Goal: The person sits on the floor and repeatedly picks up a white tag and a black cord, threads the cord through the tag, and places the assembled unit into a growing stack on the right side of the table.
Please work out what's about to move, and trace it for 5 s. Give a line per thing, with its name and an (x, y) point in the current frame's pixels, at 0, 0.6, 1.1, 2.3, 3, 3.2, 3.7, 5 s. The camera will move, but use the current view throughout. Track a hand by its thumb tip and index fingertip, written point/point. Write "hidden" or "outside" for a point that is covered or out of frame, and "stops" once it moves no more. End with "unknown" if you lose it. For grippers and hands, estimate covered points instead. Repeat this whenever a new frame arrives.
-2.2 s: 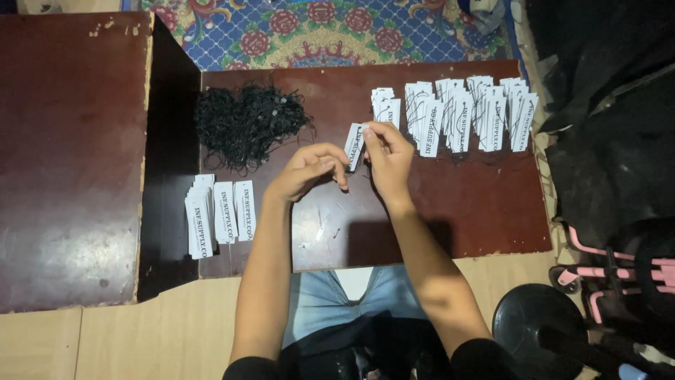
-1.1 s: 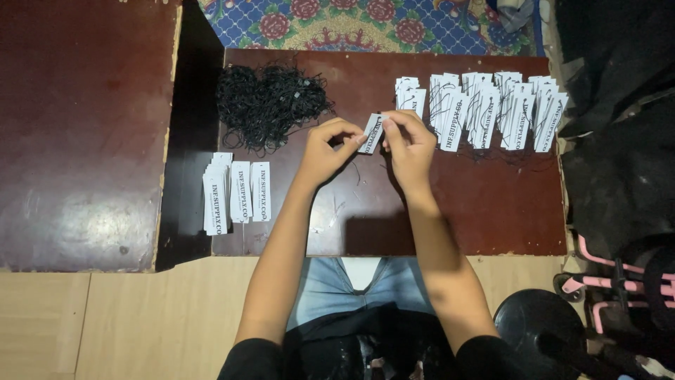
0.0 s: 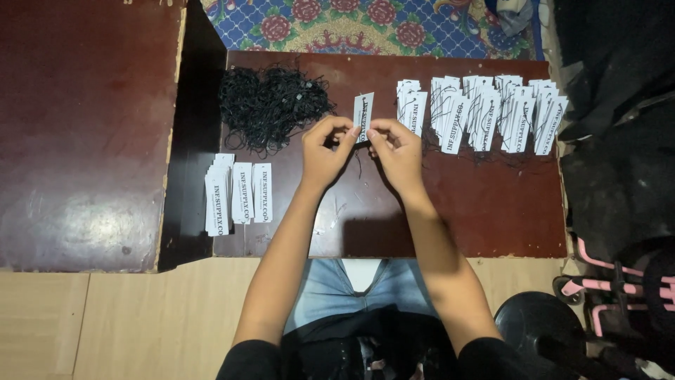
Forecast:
white tag with black cord: (362, 117) (372, 114) (404, 106) (436, 100) (517, 136) (500, 133) (489, 123) (486, 123)
left hand: (358, 126)/(355, 128) (363, 129)/(362, 129) (357, 127)/(360, 131) (362, 126)/(364, 128) (351, 118)/(352, 118) (351, 120)/(352, 118) (350, 121)/(351, 119) (308, 98)/(312, 96)
right hand: (371, 131)/(369, 123) (378, 129)/(376, 123) (404, 122)/(403, 118) (435, 115)/(434, 110) (517, 153)/(519, 147) (506, 150)/(506, 144) (498, 140)/(498, 134) (323, 121)/(325, 112)

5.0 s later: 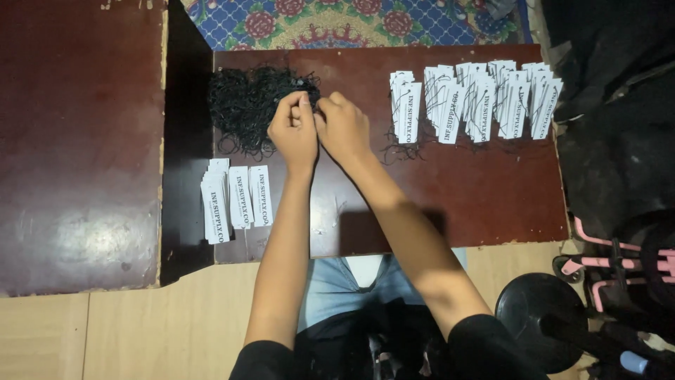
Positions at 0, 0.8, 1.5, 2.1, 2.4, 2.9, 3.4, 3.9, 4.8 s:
black cord loop: (315, 104) (341, 110) (340, 127) (340, 138) (346, 135) (358, 133) (356, 135) (351, 131) (347, 143)
left hand: (301, 98)/(305, 94) (336, 110)/(344, 101) (289, 99)/(289, 84) (304, 99)/(306, 97) (347, 119)/(344, 123) (354, 127)/(362, 131) (353, 131)/(357, 141) (338, 114)/(340, 120) (326, 112)/(332, 116)
right hand: (317, 119)/(318, 110) (346, 108)/(345, 108) (370, 137)/(370, 138) (360, 143)/(355, 144) (348, 145)/(347, 141) (355, 140)/(360, 128) (359, 137)/(359, 130) (363, 130)/(365, 129) (356, 136)/(358, 135)

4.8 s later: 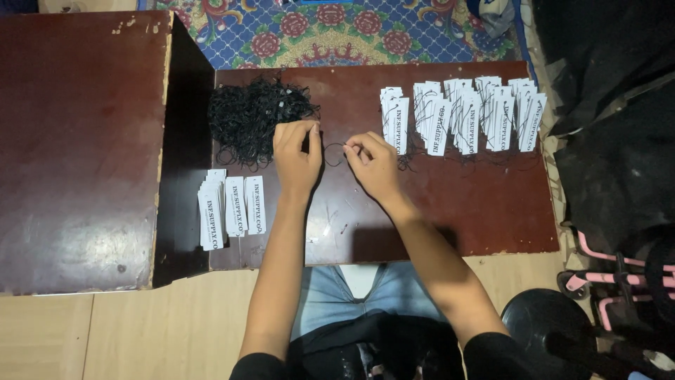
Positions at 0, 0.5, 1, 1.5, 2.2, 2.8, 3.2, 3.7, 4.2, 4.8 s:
white printed tag: (254, 205) (254, 205) (254, 205) (257, 206) (297, 179) (338, 167) (344, 165) (338, 162) (338, 155) (366, 135)
black cord loop: (336, 154) (334, 155) (334, 155) (334, 154) (334, 155) (348, 142) (350, 139) (345, 138) (337, 133) (367, 149)
left hand: (315, 125)/(321, 128) (290, 124)/(298, 127) (233, 188)/(253, 174) (234, 184)/(246, 169) (292, 165)/(295, 152) (340, 145)/(340, 130) (344, 143)/(343, 131) (341, 140)/(343, 132) (322, 129)/(328, 137) (347, 157)/(351, 154)
right hand: (345, 148)/(347, 146) (344, 150)/(344, 151) (342, 150)/(342, 151) (342, 151)/(342, 151) (339, 151)/(338, 151) (344, 142)/(340, 141) (350, 141)/(339, 140) (347, 144)/(338, 139) (348, 140)/(344, 135) (383, 124)/(377, 121)

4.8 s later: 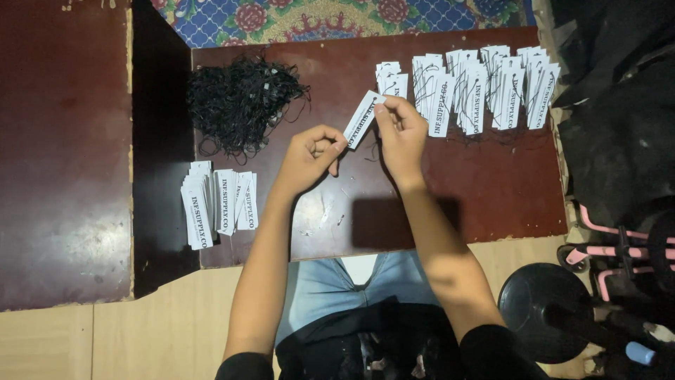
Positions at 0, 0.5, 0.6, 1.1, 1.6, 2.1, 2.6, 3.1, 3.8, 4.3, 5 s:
white printed tag: (363, 120) (359, 131) (359, 126) (347, 118) (419, 97) (440, 96) (441, 105) stops
black cord loop: (364, 135) (354, 158) (352, 157) (347, 151) (413, 121) (440, 94) (437, 97) stops
black cord loop: hidden hidden hidden hidden hidden hidden hidden hidden (290, 99) (291, 97) (317, 131)
left hand: (343, 144)/(346, 141) (349, 148)/(352, 147) (349, 142)/(351, 139) (341, 132)/(341, 130) (333, 127)/(337, 131) (336, 127)/(339, 132) (337, 129)/(340, 133) (304, 109)/(307, 118) (276, 99)/(286, 108) (280, 101)/(283, 93) (297, 107)/(301, 98)
right hand: (381, 106)/(375, 103) (372, 112)/(365, 112) (366, 116)/(360, 115) (359, 122)/(356, 117) (426, 104)/(423, 105) (409, 116)/(407, 114) (407, 109)/(408, 107) (393, 108)/(389, 107) (298, 104)/(293, 97) (302, 98)/(301, 93) (334, 138)/(333, 137)

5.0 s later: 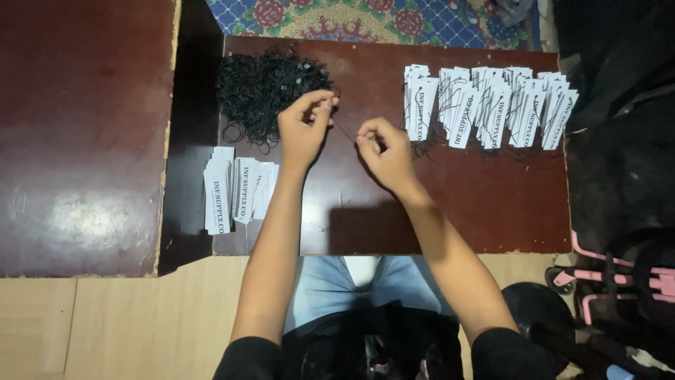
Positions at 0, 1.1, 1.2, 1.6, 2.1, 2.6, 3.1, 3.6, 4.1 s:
white printed tag: (217, 201) (217, 201) (217, 201) (217, 201) (217, 201) (217, 201) (223, 195) (228, 190) (235, 184)
black cord loop: (345, 128) (353, 125) (356, 128) (356, 135) (358, 142) (352, 151) stops
left hand: (329, 102)/(334, 94) (342, 115)/(341, 110) (347, 119)/(346, 114) (354, 122)/(344, 130) (360, 127)/(354, 139) (332, 152)/(320, 152) (225, 169)/(239, 146) (225, 165)/(224, 152) (271, 149)/(254, 133)

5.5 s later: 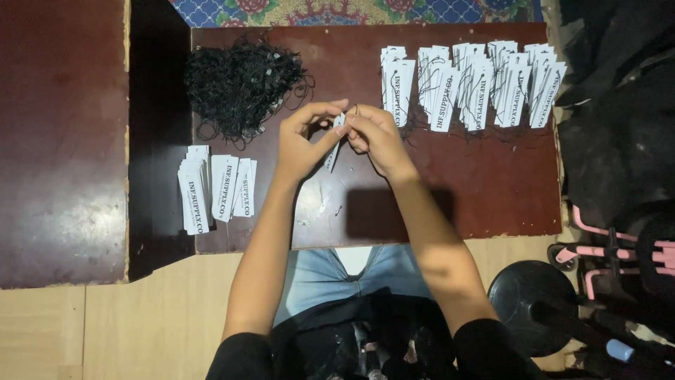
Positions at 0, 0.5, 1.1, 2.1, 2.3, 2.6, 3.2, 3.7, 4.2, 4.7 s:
white printed tag: (335, 142) (336, 145) (332, 147) (331, 140) (335, 133) (344, 124) (365, 113) (369, 122) (441, 137) (526, 114)
black cord loop: (353, 111) (354, 107) (355, 110) (351, 112) (339, 111) (331, 107) (358, 131) (371, 139) (444, 135) (528, 113)
left hand: (351, 128)/(342, 112) (354, 128)/(348, 114) (343, 119)/(343, 115) (337, 115)/(338, 116) (322, 105)/(328, 113) (282, 96)/(288, 96) (332, 126)/(335, 122) (347, 152)/(354, 145) (330, 138)/(348, 131) (333, 137)/(347, 125)
right hand: (348, 114)/(344, 130) (354, 108)/(345, 123) (352, 113)/(345, 127) (339, 123)/(332, 123) (344, 118)/(339, 122) (359, 111)/(353, 118) (380, 98)/(372, 107) (383, 102)/(373, 101) (460, 112)/(455, 106) (549, 96)/(547, 91)

